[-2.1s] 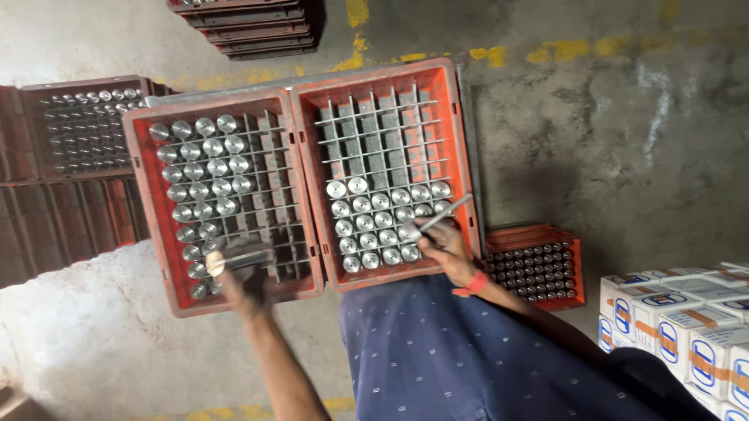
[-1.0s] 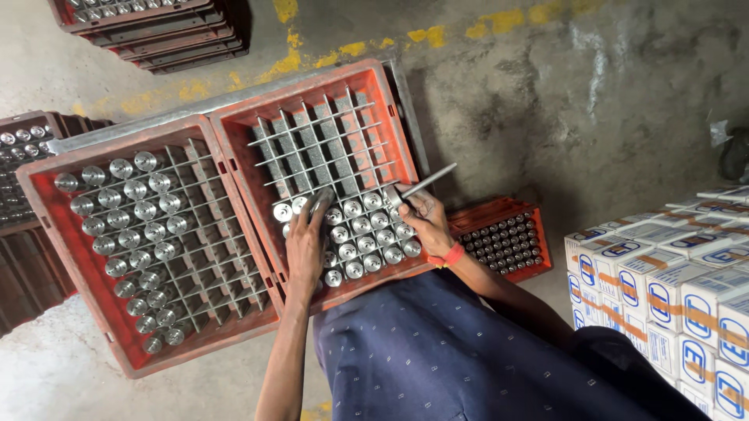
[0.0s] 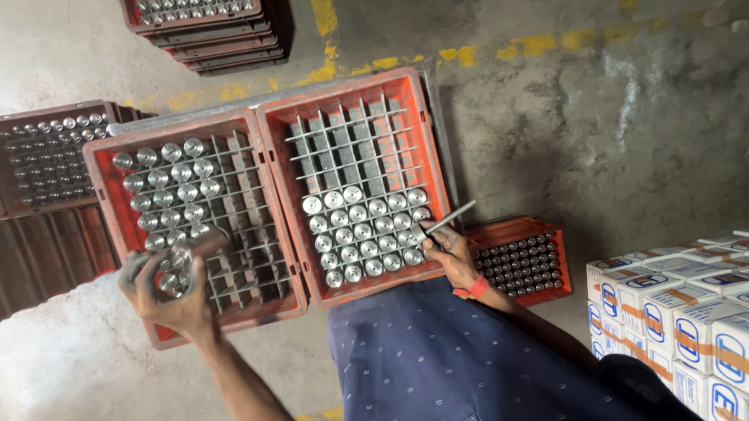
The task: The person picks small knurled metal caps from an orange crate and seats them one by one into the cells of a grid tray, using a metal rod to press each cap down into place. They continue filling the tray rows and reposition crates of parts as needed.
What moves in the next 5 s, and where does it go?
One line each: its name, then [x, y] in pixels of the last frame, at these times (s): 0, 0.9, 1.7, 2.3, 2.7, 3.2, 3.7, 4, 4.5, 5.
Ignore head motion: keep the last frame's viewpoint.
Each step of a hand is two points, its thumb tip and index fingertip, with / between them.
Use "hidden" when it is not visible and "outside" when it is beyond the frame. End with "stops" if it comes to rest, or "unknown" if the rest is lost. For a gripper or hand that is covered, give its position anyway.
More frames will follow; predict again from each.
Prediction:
metal rod tool with round head: [440, 222] [413, 233] [447, 211] [431, 221] [394, 225] [432, 201] [457, 199] [458, 202] [444, 216] [406, 222]
shiny metal cylindrical cap: [201, 246] [385, 263] [372, 188] stops
shiny metal cylindrical cap: [200, 232] [200, 232] [203, 251] [200, 278] [368, 258] [374, 245] [392, 183] stops
shiny metal cylindrical cap: [194, 213] [194, 213] [194, 213] [194, 213] [194, 213] [194, 213] [194, 213] [195, 231] [184, 259] [375, 257]
left hand: [210, 246]/[182, 245] [396, 273]/[383, 255] [242, 233]/[228, 228] [211, 278]/[181, 272] [380, 260]/[368, 252] [392, 249]/[373, 232] [380, 213]/[382, 197] [232, 205]/[219, 202] [205, 244]/[177, 243] [384, 259]/[374, 255]
right hand: [421, 242]/[419, 222] [402, 265]/[391, 236] [428, 234]/[428, 209] [414, 248]/[412, 223] [383, 257]/[376, 230] [414, 226]/[412, 202] [437, 216]/[437, 194] [439, 221]/[437, 202] [425, 237]/[423, 217] [390, 257]/[385, 227]

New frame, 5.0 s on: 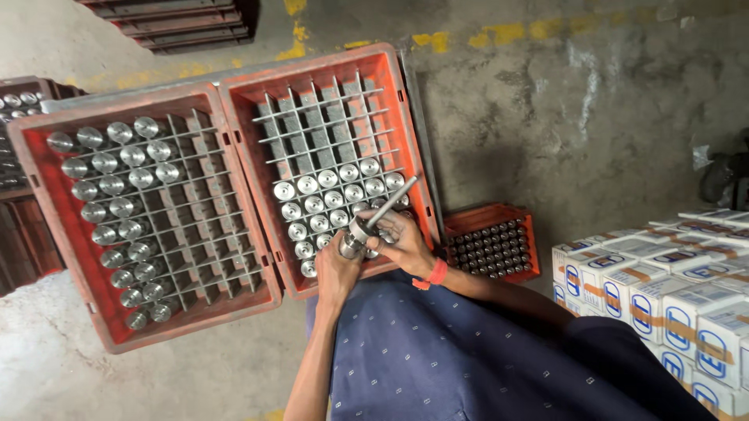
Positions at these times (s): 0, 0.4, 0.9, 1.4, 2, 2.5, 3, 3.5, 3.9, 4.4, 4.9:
metal rod tool with round head: [384, 208] [397, 209] [459, 177] [439, 193] [401, 203] [387, 222] [415, 178] [416, 196] [423, 196] [392, 202] [385, 211]
shiny metal cylindrical cap: [352, 244] [364, 245] [390, 161] stops
shiny metal cylindrical cap: [167, 172] [167, 172] [167, 172] [173, 173] [269, 229] [363, 250] [283, 173] [277, 169] stops
shiny metal cylindrical cap: [159, 150] [159, 150] [159, 150] [159, 150] [159, 150] [159, 150] [159, 150] [159, 150] [164, 150] [315, 230] [360, 245]
left hand: [361, 247]/[350, 243] [377, 253]/[363, 238] [382, 194]/[390, 171] [191, 175]/[158, 163] [288, 219]/[276, 223] [373, 254]/[363, 240] [293, 196]/[272, 169] [187, 180]/[159, 166] [183, 152]/[146, 151] [335, 227]/[324, 235] [369, 252]/[357, 239]
right hand: [368, 244]/[362, 213] [386, 241]/[377, 213] [435, 194]/[437, 172] [420, 216]/[419, 192] [385, 232]/[381, 206] [375, 254]/[366, 225] [395, 202]/[394, 177] [396, 221]/[394, 198] [405, 221]/[403, 198] [376, 236]/[371, 208] [374, 245]/[365, 217]

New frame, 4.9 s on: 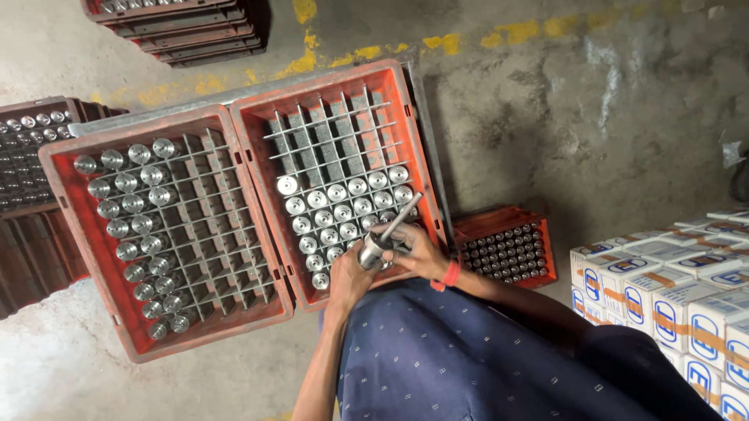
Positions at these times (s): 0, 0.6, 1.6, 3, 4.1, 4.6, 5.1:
metal rod tool with round head: [394, 222] [421, 198] [449, 242] [440, 235] [450, 208] [406, 207] [407, 220]
shiny metal cylindrical cap: [370, 256] [310, 180] stops
shiny metal cylindrical cap: [159, 195] [159, 195] [168, 262] [413, 271] [330, 175] stops
shiny metal cylindrical cap: [179, 323] [179, 323] [179, 323] [179, 323] [179, 323] [197, 307] [152, 377]
left hand: [380, 262]/[367, 249] [290, 202]/[289, 188] [198, 253]/[161, 256] [419, 275]/[408, 264] [323, 207]/[322, 188] [225, 299]/[192, 296] [174, 363]/[145, 356]
right hand: [384, 257]/[375, 228] [403, 222]/[401, 200] [430, 258]/[428, 239] [431, 276]/[414, 246] [429, 226]/[428, 203] [389, 234]/[385, 208] [393, 249]/[387, 227]

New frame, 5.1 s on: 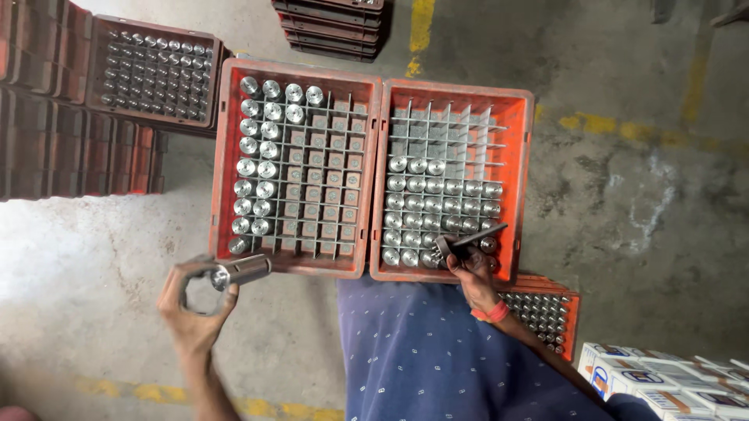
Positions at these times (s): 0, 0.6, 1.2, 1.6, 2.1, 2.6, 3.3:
metal rod tool with round head: [468, 239] [475, 250] [505, 233] [530, 239] [511, 249] [456, 229] [461, 243]
shiny metal cylindrical cap: [241, 271] [435, 269] [447, 245] [444, 168] [453, 167] stops
shiny metal cylindrical cap: [238, 246] [238, 246] [238, 246] [238, 246] [236, 244] [235, 243] [413, 273]
left hand: [244, 275]/[223, 259] [427, 279]/[419, 263] [439, 253]/[426, 233] [416, 184]/[430, 165] [252, 243]/[239, 229] [244, 239]/[222, 234] [414, 276]/[405, 266]
right hand: [446, 260]/[447, 239] [453, 276]/[448, 249] [480, 250]/[482, 227] [506, 244]/[513, 224] [488, 258]/[497, 262] [436, 246]/[434, 225] [443, 273]/[439, 243]

